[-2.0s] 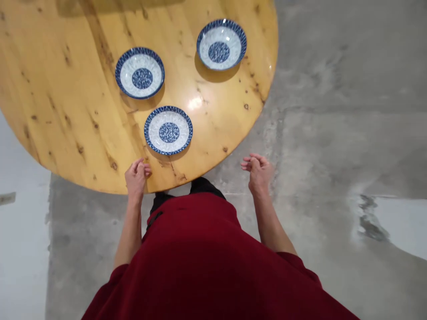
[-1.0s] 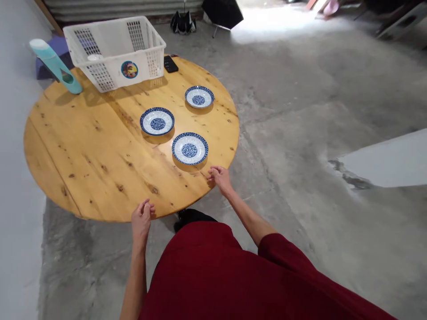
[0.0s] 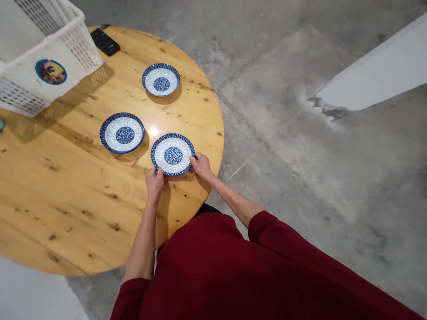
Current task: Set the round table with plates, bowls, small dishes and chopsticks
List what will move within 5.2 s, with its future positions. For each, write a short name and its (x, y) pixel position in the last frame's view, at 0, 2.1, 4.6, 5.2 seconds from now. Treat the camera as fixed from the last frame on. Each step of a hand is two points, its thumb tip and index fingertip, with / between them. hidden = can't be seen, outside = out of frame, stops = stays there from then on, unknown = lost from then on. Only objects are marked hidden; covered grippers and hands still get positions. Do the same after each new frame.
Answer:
blue and white plate: (122, 132) (129, 136) (100, 215) (97, 216)
right hand: (190, 157)/(194, 162) (142, 131)/(147, 136) (117, 223)/(119, 220) (148, 236)/(150, 229)

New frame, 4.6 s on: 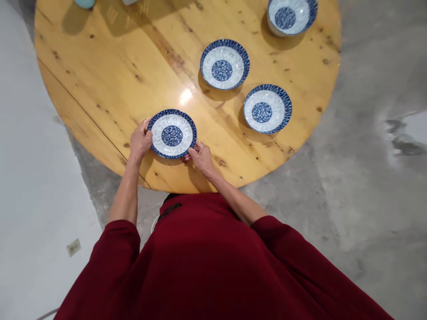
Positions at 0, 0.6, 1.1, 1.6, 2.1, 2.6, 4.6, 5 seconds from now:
blue and white plate: (225, 65) (225, 65) (225, 65) (225, 65) (225, 65) (225, 65) (219, 71) (165, 75)
left hand: (153, 131)/(153, 121) (139, 155)/(135, 148) (162, 187)/(159, 180) (161, 183)/(159, 175) (94, 203)/(100, 193) (102, 190)/(109, 182) (134, 115)/(141, 118) (124, 94)/(132, 98)
right hand: (186, 148)/(187, 147) (217, 170)/(215, 166) (237, 183)/(232, 178) (242, 196)/(235, 190) (190, 205)/(191, 197) (175, 208)/(176, 202) (216, 92)/(218, 88) (170, 91)/(172, 91)

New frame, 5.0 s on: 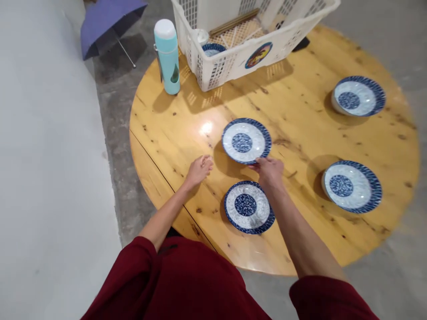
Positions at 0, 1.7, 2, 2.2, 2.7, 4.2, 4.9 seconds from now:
blue and white plate: (246, 141) (180, 132) stops
left hand: (210, 159)/(212, 159) (165, 139)/(166, 143) (166, 138)/(166, 141) (164, 138)/(165, 141) (163, 137)/(164, 141) (156, 184)/(159, 187) (234, 268)/(233, 271)
right hand: (254, 158)/(257, 159) (188, 147)/(188, 151) (188, 148)/(187, 153) (187, 149)/(186, 153) (186, 147)/(184, 152) (184, 204)/(184, 199) outside

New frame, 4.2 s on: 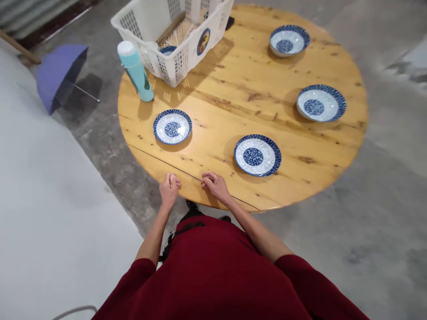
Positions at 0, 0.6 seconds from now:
left hand: (174, 176)/(178, 179) (273, 208)/(273, 212)
right hand: (205, 180)/(203, 179) (334, 269)/(330, 268)

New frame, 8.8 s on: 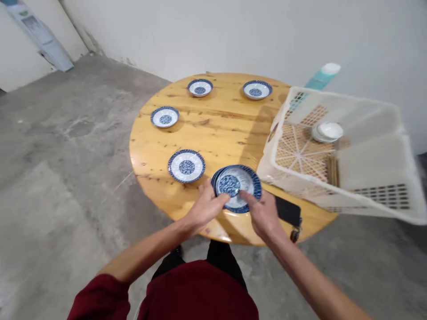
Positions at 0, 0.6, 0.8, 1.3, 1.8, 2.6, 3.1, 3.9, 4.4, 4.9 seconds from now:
stack of blue and white bowls: (235, 188) (156, 227) (161, 202) (187, 155) (203, 128) (213, 118) (212, 118) (215, 119) stops
blue and white bowl: (238, 188) (158, 225) (164, 200) (190, 155) (206, 129) (216, 118) (214, 118) (210, 133) (196, 163) (195, 166)
left hand: (228, 196)/(225, 183) (145, 235)/(148, 226) (153, 204)/(156, 197) (182, 152)/(184, 150) (197, 123)/(198, 126) (207, 113)/(208, 114) (208, 105)/(207, 110) (198, 120)/(205, 120) (185, 149)/(195, 150) (181, 153)/(191, 154)
right hand: (238, 192)/(237, 186) (160, 230)/(159, 222) (168, 202)/(168, 197) (191, 156)/(191, 156) (202, 132)/(205, 131) (212, 122)/(216, 122) (216, 119)/(218, 122) (215, 132)/(214, 132) unknown

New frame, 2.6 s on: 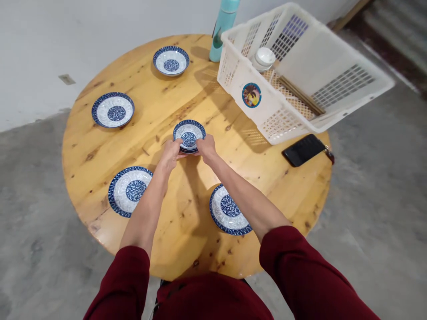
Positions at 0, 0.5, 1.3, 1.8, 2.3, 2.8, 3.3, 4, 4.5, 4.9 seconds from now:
blue and white bowl: (189, 134) (189, 137) (225, 158) (244, 197) (242, 198) (241, 199) (242, 201) stops
left hand: (185, 141)/(186, 141) (179, 132)/(179, 137) (212, 164)/(211, 153) (231, 202)/(230, 189) (228, 210)/(231, 196) (229, 206)/(232, 197) (230, 207)/(234, 201) (215, 240)/(216, 229) (148, 275)/(156, 257) (93, 284)/(107, 263)
right hand: (195, 142)/(194, 137) (199, 137)/(199, 136) (242, 156)/(234, 155) unknown

